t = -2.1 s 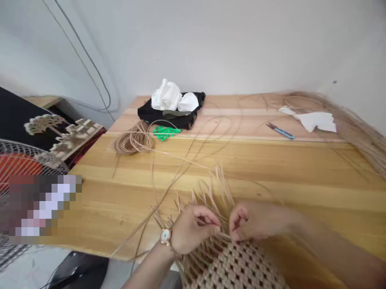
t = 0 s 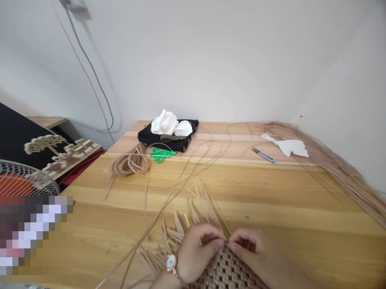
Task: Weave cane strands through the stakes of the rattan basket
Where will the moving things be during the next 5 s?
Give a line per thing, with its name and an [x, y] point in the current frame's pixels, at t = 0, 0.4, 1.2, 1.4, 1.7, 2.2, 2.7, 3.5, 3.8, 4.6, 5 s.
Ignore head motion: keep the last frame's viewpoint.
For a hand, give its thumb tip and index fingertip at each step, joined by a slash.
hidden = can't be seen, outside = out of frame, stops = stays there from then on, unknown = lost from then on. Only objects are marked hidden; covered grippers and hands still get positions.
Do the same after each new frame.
woven rattan basket: [222, 269] [222, 273] [229, 277] [230, 277] [230, 282] [217, 279] [212, 278] [214, 279] [213, 283] outside outside
long cane weaving strand: [220, 217] [217, 217] [217, 217] [221, 236] [228, 243] [251, 273] [248, 269] [217, 277] [217, 285] outside outside
left hand: [223, 241]/[227, 243] [218, 243]/[223, 238] [222, 245]/[222, 241] [224, 248]/[224, 243] [231, 257]/[231, 255] [215, 246]/[219, 244] [215, 251]/[214, 237] [218, 262]/[219, 264] [224, 265]/[222, 267] [224, 266]/[220, 264] [216, 261]/[213, 241]
right hand: [230, 244]/[230, 256] [224, 246]/[222, 255] [227, 242]/[231, 254] [233, 244]/[235, 250] [234, 256]/[242, 256] [219, 248]/[219, 242] [218, 234]/[215, 247] [203, 221]/[209, 235] [203, 219]/[210, 225] [224, 238]/[200, 234] [225, 255]/[218, 258]

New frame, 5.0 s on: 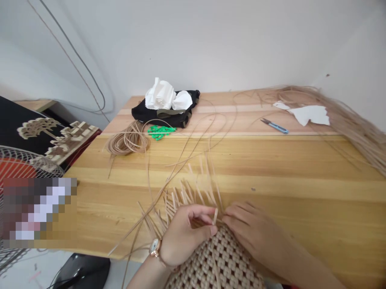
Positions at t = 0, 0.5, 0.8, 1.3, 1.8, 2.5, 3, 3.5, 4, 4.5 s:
woven rattan basket: [212, 261] [198, 268] [195, 261] [209, 258] [214, 256] [211, 260] [211, 260] [211, 263] [211, 262] [211, 254]
long cane weaving strand: [215, 263] [216, 263] [213, 229] [245, 243] [245, 171] [225, 181] [221, 183] [224, 181] [226, 172] [225, 169]
left hand: [221, 231]/[218, 213] [216, 231]/[218, 228] [214, 231]/[218, 228] [218, 232]/[219, 229] [223, 238]/[218, 235] [220, 230]/[214, 229] [219, 232]/[215, 229] [221, 236]/[219, 233] [221, 239]/[219, 239] [227, 223]/[223, 235]
right hand: [230, 225]/[223, 227] [220, 248]/[213, 246] [218, 247]/[218, 252] [221, 220]/[221, 228] [276, 133]/[267, 135] [233, 239]/[228, 245] [223, 218]/[226, 226] [219, 231]/[216, 218] [224, 238]/[220, 235] [197, 202]/[194, 212]

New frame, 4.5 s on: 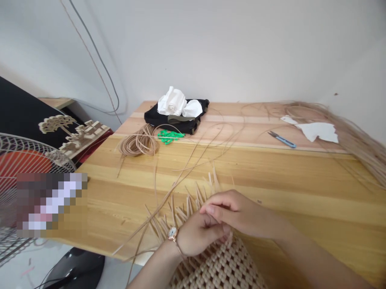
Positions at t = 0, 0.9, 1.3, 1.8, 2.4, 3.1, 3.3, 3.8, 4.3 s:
woven rattan basket: [218, 263] [217, 269] [216, 271] [215, 272] [214, 271] [218, 271] stops
long cane weaving strand: [233, 178] [245, 181] [249, 180] [252, 182] [253, 184] [250, 180] [251, 179] [252, 177] [255, 176]
left hand: [234, 233]/[229, 245] [224, 229]/[226, 242] [223, 226]/[221, 233] [224, 228]/[215, 227] [225, 231]/[214, 228] [225, 231]/[214, 229] [226, 232]/[214, 230] [229, 235]/[217, 232] [223, 230]/[217, 231]
right hand: [207, 208]/[202, 218] [222, 228]/[225, 227] [223, 231]/[228, 233] [222, 242]/[225, 237] [227, 231]/[224, 238] [225, 233]/[226, 238] [222, 238]/[227, 241] [234, 236]/[234, 251] [226, 236]/[229, 239]

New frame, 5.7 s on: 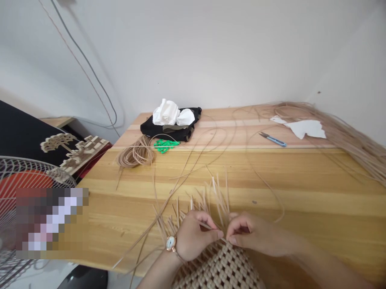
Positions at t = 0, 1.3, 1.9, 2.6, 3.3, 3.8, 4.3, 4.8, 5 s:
woven rattan basket: [218, 267] [218, 272] [217, 270] [215, 274] [223, 269] [222, 273] [224, 275] [227, 268] [224, 263]
long cane weaving strand: [268, 185] [266, 186] [266, 186] [263, 184] [259, 173] [266, 180] [275, 189] [283, 186] [282, 185]
left hand: [224, 233]/[217, 234] [230, 243]/[232, 248] [225, 236]/[225, 233] [209, 230]/[206, 212] [232, 241]/[234, 243] [231, 240]/[232, 241] [234, 240]/[233, 240] [229, 236]/[231, 238] [220, 229]/[224, 237]
right hand: [229, 242]/[233, 249] [228, 227]/[225, 223] [224, 232]/[229, 236] [229, 246]/[232, 252] [247, 217]/[246, 225] [229, 233]/[228, 238] [236, 240]/[236, 245] [223, 238]/[224, 235] [220, 230]/[222, 228]

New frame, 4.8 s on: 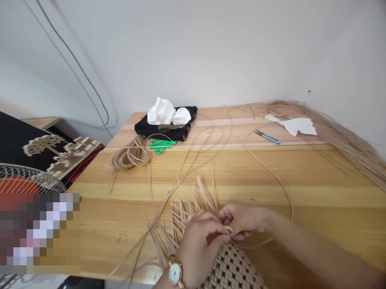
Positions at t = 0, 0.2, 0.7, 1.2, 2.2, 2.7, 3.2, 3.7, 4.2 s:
woven rattan basket: [229, 268] [225, 263] [222, 264] [220, 262] [216, 263] [215, 266] [221, 268] stops
long cane weaving strand: [280, 183] [279, 182] [277, 192] [277, 191] [279, 209] [278, 211] [247, 186] [227, 172] [225, 172]
left hand: [229, 235]/[232, 237] [221, 228]/[225, 237] [222, 234]/[226, 244] [226, 232]/[224, 240] [220, 231]/[222, 233] [221, 235]/[222, 241] [226, 240]/[221, 245] [223, 236]/[219, 240] [227, 244]/[220, 242]
right hand: [223, 238]/[224, 235] [221, 230]/[222, 228] [220, 220]/[221, 222] [229, 227]/[225, 230] [232, 240]/[227, 247] [226, 239]/[222, 246] [276, 155]/[276, 160] [231, 245]/[226, 251] [231, 221]/[229, 226]

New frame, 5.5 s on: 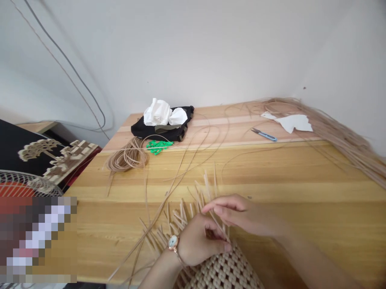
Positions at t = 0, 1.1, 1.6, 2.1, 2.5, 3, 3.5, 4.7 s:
woven rattan basket: [222, 269] [223, 269] [226, 262] [228, 254] [228, 253] [216, 265] [211, 269] [213, 273]
long cane weaving strand: [223, 169] [235, 177] [252, 173] [285, 177] [296, 168] [292, 179] stops
left hand: [233, 249]/[228, 251] [225, 232]/[207, 246] [220, 218]/[209, 235] [218, 212]/[210, 230] [219, 214]/[211, 230] [218, 219]/[215, 233] [218, 229]/[215, 233] [228, 240]/[225, 244]
right hand: [215, 208]/[204, 214] [238, 229]/[226, 209] [232, 209]/[227, 198] [243, 194]/[234, 189] [251, 190]/[244, 186] [216, 214]/[214, 221] [219, 237]/[219, 238] [231, 234]/[230, 238]

